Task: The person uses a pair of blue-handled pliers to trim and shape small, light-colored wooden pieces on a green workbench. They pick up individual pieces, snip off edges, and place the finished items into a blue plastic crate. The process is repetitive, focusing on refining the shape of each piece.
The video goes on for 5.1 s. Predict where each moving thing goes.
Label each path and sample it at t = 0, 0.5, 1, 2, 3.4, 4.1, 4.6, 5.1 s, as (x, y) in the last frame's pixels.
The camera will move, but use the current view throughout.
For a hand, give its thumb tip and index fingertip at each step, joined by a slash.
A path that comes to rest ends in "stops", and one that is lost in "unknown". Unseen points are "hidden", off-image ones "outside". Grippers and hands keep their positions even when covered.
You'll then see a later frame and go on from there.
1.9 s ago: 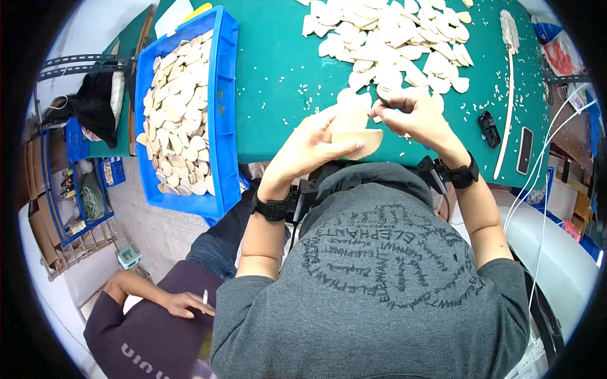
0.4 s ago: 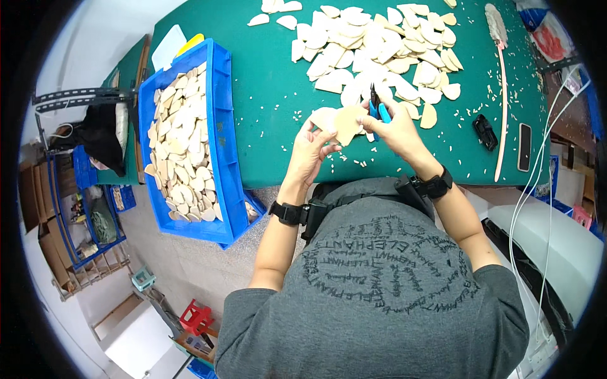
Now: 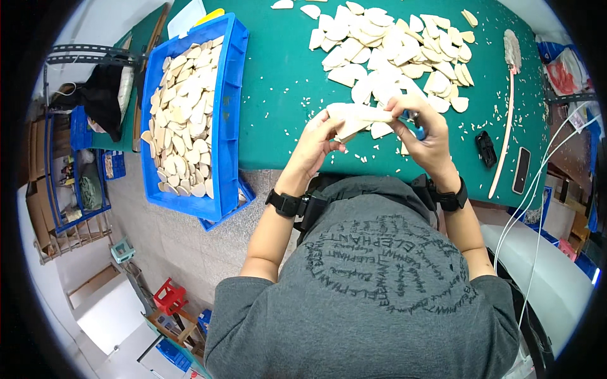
blue-handled pliers: (414, 124) (409, 118) (406, 111) (391, 123) (391, 117) (389, 115) (386, 125) (380, 124)
small stack of half-round wooden pieces: (358, 119) (364, 113) (352, 116) (350, 114) (348, 108) (347, 108) (340, 110) (341, 108)
left hand: (341, 116)/(346, 109) (344, 105)/(349, 102) (356, 114)/(354, 100) (348, 117)/(338, 107) (347, 112)/(336, 103) (347, 112)/(335, 103) (338, 108)/(334, 97) (342, 110)/(330, 103)
right hand: (390, 118)/(392, 112) (393, 107)/(395, 105) (398, 108)/(390, 104) (377, 123)/(375, 115) (380, 119)/(373, 110) (378, 116)/(371, 112) (372, 126)/(368, 120) (367, 126)/(365, 118)

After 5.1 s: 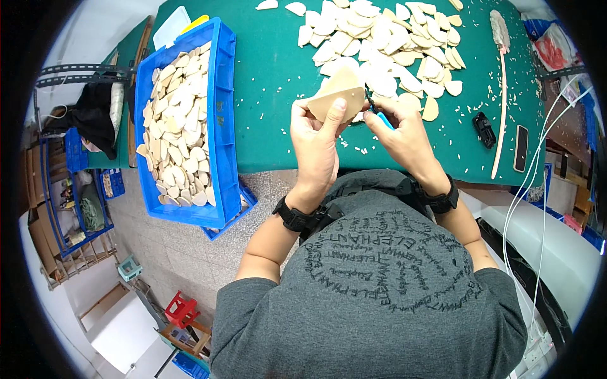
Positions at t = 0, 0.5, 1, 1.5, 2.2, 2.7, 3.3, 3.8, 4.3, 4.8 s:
blue-handled pliers: (378, 113) (377, 114) (355, 100) (399, 108) (388, 104) (413, 91) (403, 96) (393, 104) (385, 125) (405, 120)
small stack of half-round wooden pieces: (339, 99) (337, 102) (323, 125) hidden hidden hidden hidden hidden hidden hidden
small stack of half-round wooden pieces: hidden hidden hidden (346, 107) (362, 110) (342, 109) (366, 108) (356, 106) (355, 105) (361, 104)
left hand: (340, 101)/(326, 96) (339, 104)/(324, 101) (315, 124)/(319, 116) (237, 105)/(224, 101) (369, 120)/(362, 111) (341, 102)/(340, 98) (358, 106)/(359, 98) (359, 106)/(350, 91) (347, 100)/(356, 100) (341, 95)/(358, 95)
right hand: (366, 116)/(363, 108) (363, 116)/(363, 112) (333, 95)/(336, 99) (391, 89)/(382, 98) (375, 108)/(378, 103) (395, 91)/(398, 87) (382, 106)/(386, 92) (371, 111)/(377, 96) (386, 117)/(377, 106) (387, 110)/(389, 98)

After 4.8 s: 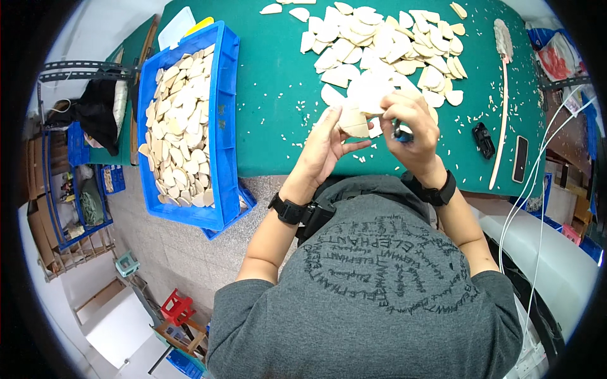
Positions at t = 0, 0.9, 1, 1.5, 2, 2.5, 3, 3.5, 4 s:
blue-handled pliers: (401, 133) (400, 115) (402, 114) (394, 117) (393, 128) (394, 129) (394, 129) (395, 124) (386, 124)
small stack of half-round wooden pieces: (358, 116) (357, 106) (360, 110) (347, 122) (352, 138) (355, 136) (354, 134) (345, 132) (346, 126)
left hand: (340, 105)/(357, 104) (349, 114)/(344, 98) (339, 114)/(347, 96) (353, 115)/(351, 107) (366, 137)/(357, 122) (370, 139)/(362, 124) (369, 138)/(361, 122) (360, 129)/(351, 118) (354, 120)/(340, 106)
right hand: (385, 122)/(386, 111) (375, 109)/(385, 104) (380, 106)/(386, 101) (373, 113)/(374, 111) (385, 132)/(380, 121) (389, 137)/(381, 120) (388, 138)/(381, 121) (387, 130)/(380, 122) (375, 129)/(372, 113)

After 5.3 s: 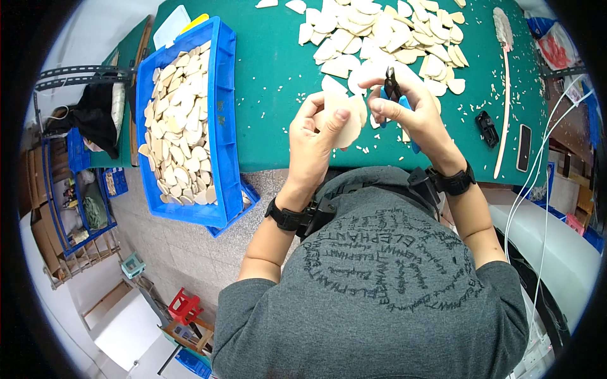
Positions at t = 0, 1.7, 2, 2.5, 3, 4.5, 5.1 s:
blue-handled pliers: (394, 99) (420, 131) (418, 123) (394, 106) (396, 109) (425, 102) (403, 100)
half-round wooden piece: hidden (336, 95) (331, 87) (351, 98) (348, 103) hidden hidden
half-round wooden piece: hidden hidden hidden hidden hidden (334, 88) (340, 105)
left hand: (344, 109)/(339, 99) (339, 101)/(329, 96) (334, 92)/(314, 82) (352, 104)/(344, 85) (349, 109)/(342, 88) (319, 75)/(316, 63) (337, 82)/(352, 85)
right hand: (372, 107)/(365, 99) (421, 116)/(408, 115) (413, 112)/(404, 111) (382, 112)/(377, 96) (381, 115)/(381, 93) (412, 103)/(410, 101) (387, 106)/(386, 100)

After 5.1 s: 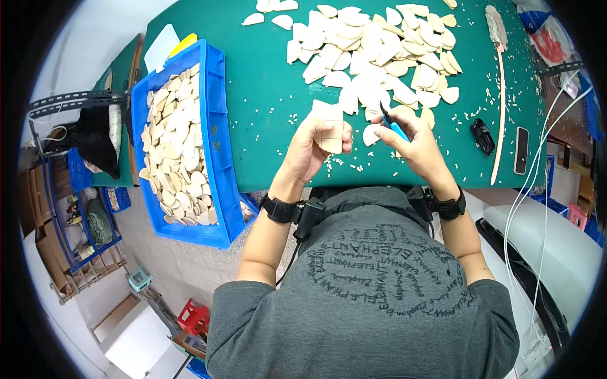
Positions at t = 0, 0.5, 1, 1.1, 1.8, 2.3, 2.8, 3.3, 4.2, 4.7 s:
blue-handled pliers: (393, 125) (379, 143) (380, 145) (379, 145) (418, 129) (458, 109) (461, 21) outside (366, 33) (426, 21)
half-round wooden piece: (329, 134) (337, 145) (339, 148) (338, 149) hidden hidden hidden hidden hidden hidden
pile of half-round wooden pieces: (377, 57) (377, 57) (377, 57) (377, 57) (377, 57) (381, 58) (380, 58) (373, 72) (366, 79) (371, 84)
left hand: (325, 111)/(341, 111) (343, 139)/(339, 122) (346, 142)/(340, 128) (344, 142)/(339, 129) (218, 115)/(195, 109) (331, 38)/(306, 23) (317, 45)/(307, 28) (261, 3)/outside (327, 35)/(326, 12) (325, 30)/(324, 13)
right hand: (377, 133)/(376, 125) (364, 151)/(360, 139) (368, 152)/(367, 143) (367, 152)/(367, 146) (404, 134)/(403, 127) (448, 106)/(449, 102) (454, 21)/(460, 16) (440, 1)/outside (370, 37)/(359, 21) (419, 23)/(421, 13)

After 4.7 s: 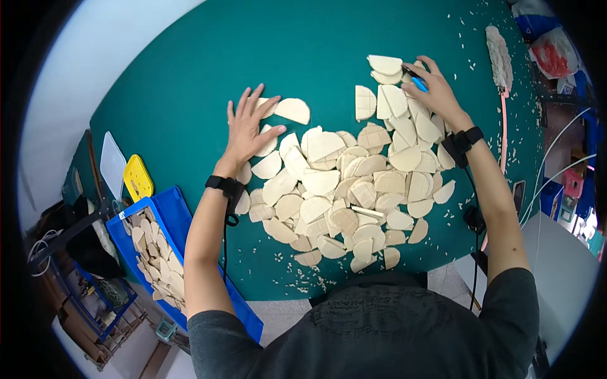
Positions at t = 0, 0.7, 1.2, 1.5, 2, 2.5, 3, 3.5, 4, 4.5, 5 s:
blue-handled pliers: (416, 81) (387, 159) (391, 283) (380, 318) (356, 326) (337, 326) (371, 302) (389, 301) (354, 326) (328, 330) (323, 323)
pile of half-round wooden pieces: (351, 175) (345, 197) (342, 186) stops
half-round wooden piece: hidden hidden (355, 291) (346, 328) (320, 336) (279, 343) hidden hidden hidden hidden hidden
half-round wooden piece: hidden hidden hidden hidden hidden hidden hidden (290, 260) (319, 331) (295, 340) (290, 335)
left hand: (283, 130)/(276, 99) (320, 204)/(302, 175) (360, 296)/(355, 272) (356, 333)/(350, 313) (331, 342)/(320, 325) (281, 343)/(280, 335) (210, 298)/(201, 295) (298, 261)/(298, 258) (316, 334)/(310, 321) (296, 341)/(292, 332) (289, 337)/(285, 326)
right hand: (407, 87)/(408, 66) (376, 168)/(382, 144) (377, 295)/(372, 278) (370, 329)/(365, 311) (347, 331)/(345, 322) (326, 330)/(324, 322) (359, 305)/(358, 299) (374, 306)/(374, 296) (341, 335)/(339, 320) (317, 339)/(314, 320) (314, 331)/(314, 319)

